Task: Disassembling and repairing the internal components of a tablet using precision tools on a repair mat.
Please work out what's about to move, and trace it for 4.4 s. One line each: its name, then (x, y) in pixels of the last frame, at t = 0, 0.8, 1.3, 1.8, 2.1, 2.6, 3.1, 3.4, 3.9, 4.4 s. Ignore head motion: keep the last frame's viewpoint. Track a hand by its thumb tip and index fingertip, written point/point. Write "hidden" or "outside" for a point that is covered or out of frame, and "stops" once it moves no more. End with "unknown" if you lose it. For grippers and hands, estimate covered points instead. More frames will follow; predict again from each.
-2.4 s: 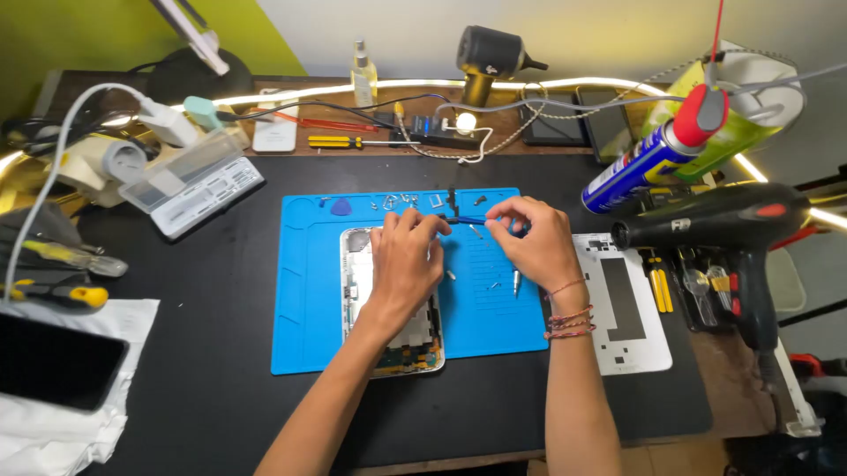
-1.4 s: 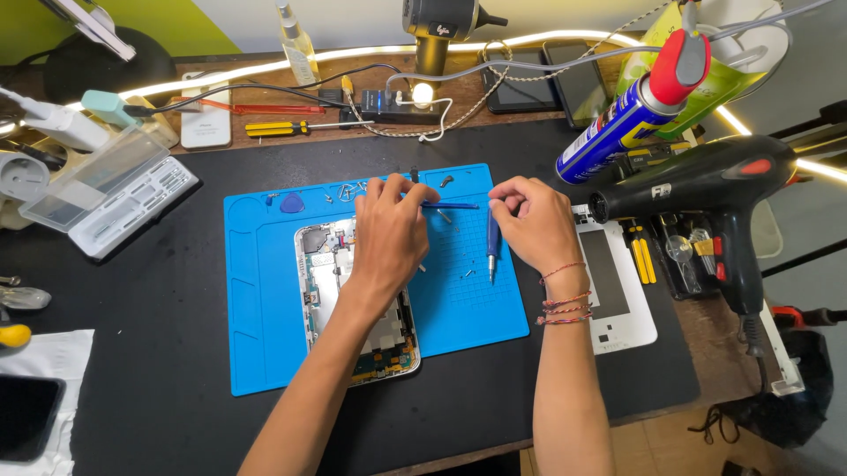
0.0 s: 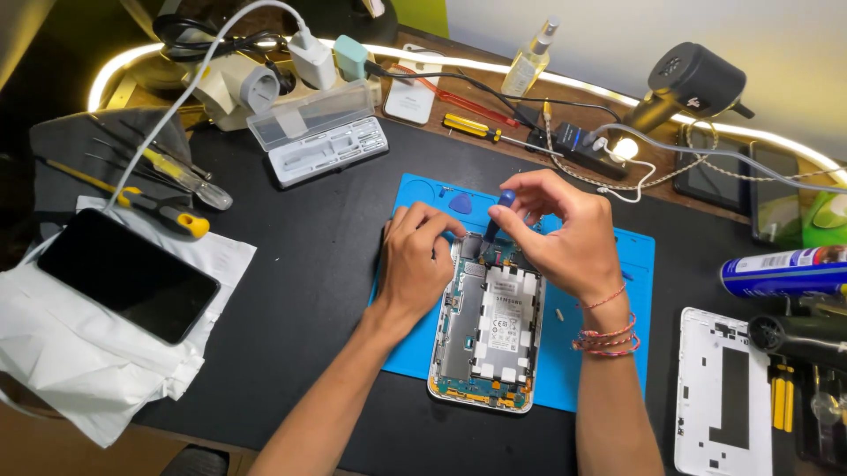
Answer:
blue precision screwdriver: (498, 217) (492, 226) (496, 235) (498, 238) (506, 235) (519, 229) (525, 227) (533, 223) (530, 224) (525, 231)
left hand: (433, 238)/(460, 238) (430, 230)/(454, 237) (475, 262)/(484, 238) (487, 256)/(485, 248) (473, 243)/(478, 236) (474, 257)/(473, 251) (480, 253)/(478, 254) (480, 253)/(477, 256) stops
right hand: (497, 208)/(503, 188) (488, 218)/(500, 207) (486, 231)/(491, 223) (486, 239)/(493, 232) (490, 239)/(498, 232) (517, 226)/(520, 216) (525, 221)/(532, 207) (537, 217)/(543, 204) (532, 221)/(536, 206) (526, 231)/(529, 216)

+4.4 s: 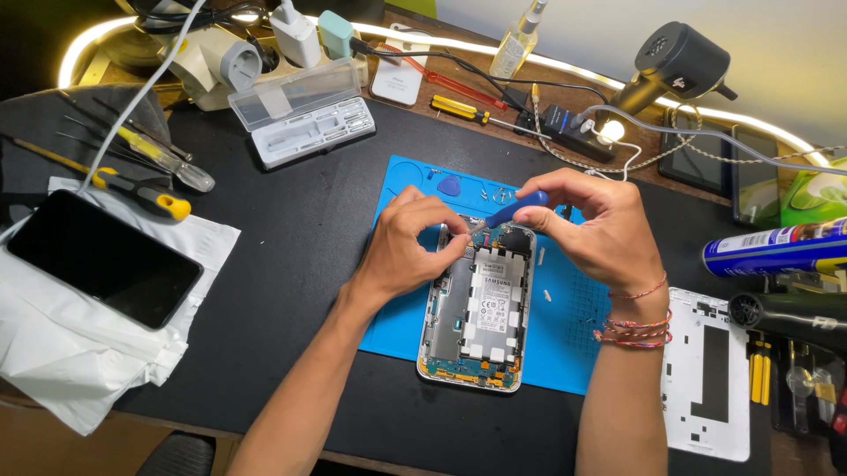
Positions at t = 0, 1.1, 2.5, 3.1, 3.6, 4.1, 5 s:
blue precision screwdriver: (513, 210) (493, 218) (494, 213) (487, 218) (470, 218) (481, 206) (518, 184)
left hand: (470, 236)/(465, 241) (411, 210)/(432, 200) (485, 227)/(475, 225) (427, 200)/(438, 196) (427, 200)/(438, 196) (446, 230)/(455, 218) (464, 211)/(469, 206)
right hand: (515, 208)/(518, 193) (485, 215)/(489, 204) (476, 215)/(487, 209) (496, 214)/(477, 197) (479, 214)/(464, 193) (491, 204)/(485, 182) (538, 182)/(549, 156)

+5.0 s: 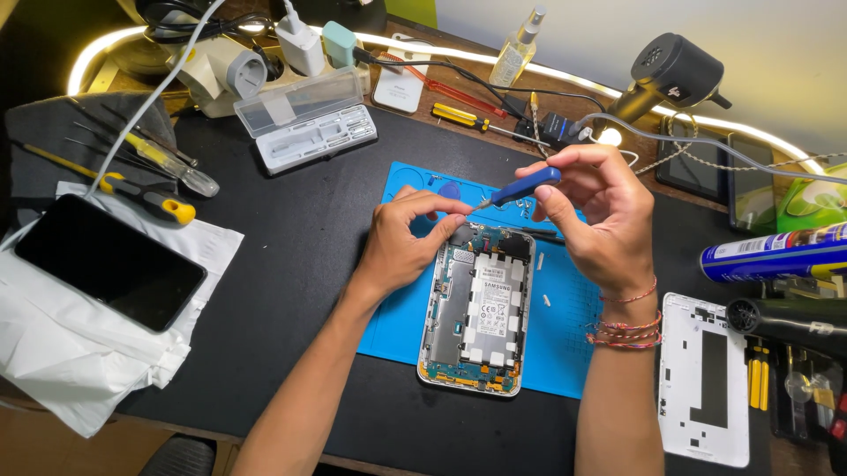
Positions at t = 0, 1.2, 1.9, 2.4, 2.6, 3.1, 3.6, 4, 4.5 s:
blue precision screwdriver: (517, 189) (516, 191) (512, 192) (506, 203) (492, 217) (485, 223) stops
left hand: (464, 215)/(470, 210) (465, 212)/(467, 207) (464, 213)/(465, 204) (440, 210)/(449, 188) (429, 205)/(444, 188) (429, 208)/(445, 193) (430, 211)/(444, 197) stops
right hand: (537, 187)/(547, 162) (533, 193)/(545, 166) (528, 194)/(540, 166) (516, 202)/(526, 177) (502, 216)/(505, 198) (493, 222)/(488, 203) stops

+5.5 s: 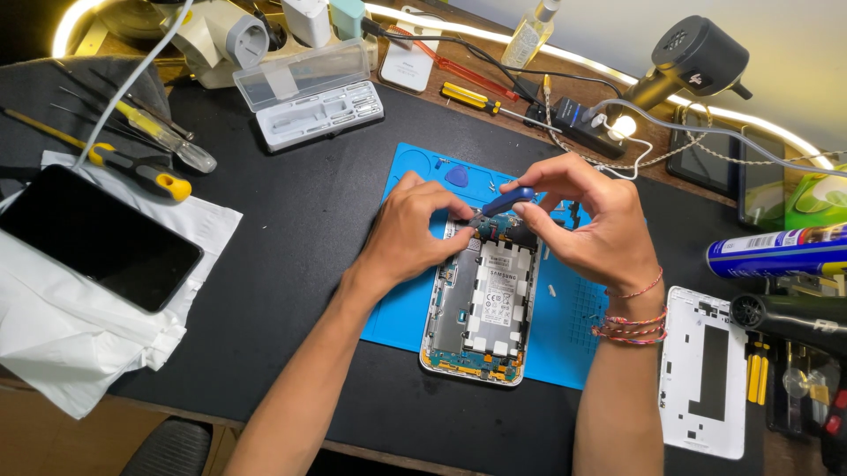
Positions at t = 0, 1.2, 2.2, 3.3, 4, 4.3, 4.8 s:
left hand: (469, 232)/(469, 219) (471, 214)/(472, 200) (439, 200)/(460, 184) (442, 203)/(462, 186) (492, 222)/(496, 210) (494, 224)/(491, 207) (495, 222)/(491, 179)
right hand: (517, 205)/(518, 185) (530, 195)/(541, 171) (510, 213)/(504, 194) (505, 212)/(502, 194) (494, 209)/(494, 194) (480, 215)/(486, 201) (487, 211)/(498, 199)

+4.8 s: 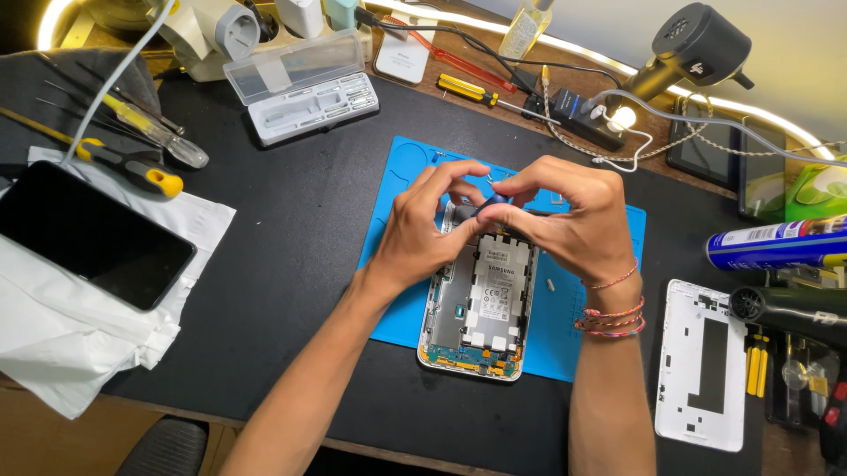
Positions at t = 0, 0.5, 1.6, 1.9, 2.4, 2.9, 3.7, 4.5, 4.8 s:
left hand: (492, 216)/(487, 171) (488, 220)/(498, 172) (496, 222)/(498, 171) (489, 214)/(504, 171) (493, 213)/(501, 168) (484, 210)/(496, 173) (491, 212)/(496, 157) (482, 215)/(500, 159) (485, 213)/(505, 161)
right hand: (482, 204)/(494, 192) (465, 203)/(474, 193) (480, 202)/(483, 193) (489, 202)/(481, 200) (483, 207)/(492, 198) (478, 202)/(485, 190) (475, 200)/(490, 190) (483, 200)/(480, 194) (477, 207)/(481, 191)

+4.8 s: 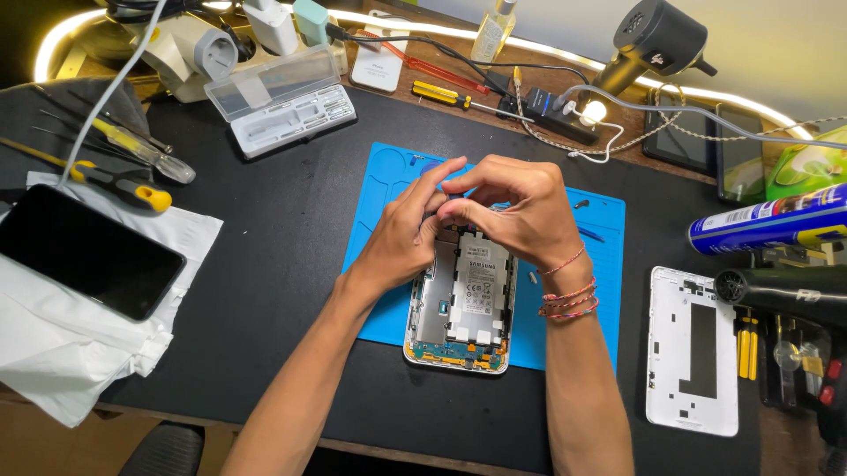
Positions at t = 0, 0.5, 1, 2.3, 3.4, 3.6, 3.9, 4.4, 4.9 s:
blue precision screwdriver: (470, 194) (499, 182) (610, 224) (614, 232) (557, 241) (557, 241) (557, 240) (557, 237) (486, 192)
left hand: (456, 209)/(469, 158) (443, 215)/(453, 156) (456, 225)/(490, 211) (468, 227)/(496, 223) (505, 252)/(511, 253) (505, 251)/(509, 253) (504, 251)/(507, 253) (501, 250)/(504, 234) (413, 199)/(435, 189)
right hand: (442, 203)/(446, 187) (517, 165)/(522, 148) (661, 211)/(654, 205) (650, 211)/(648, 210) (596, 218)/(591, 216) (596, 217)/(591, 216) (597, 218)/(591, 217) (591, 226)/(593, 218) (495, 191)/(507, 167)

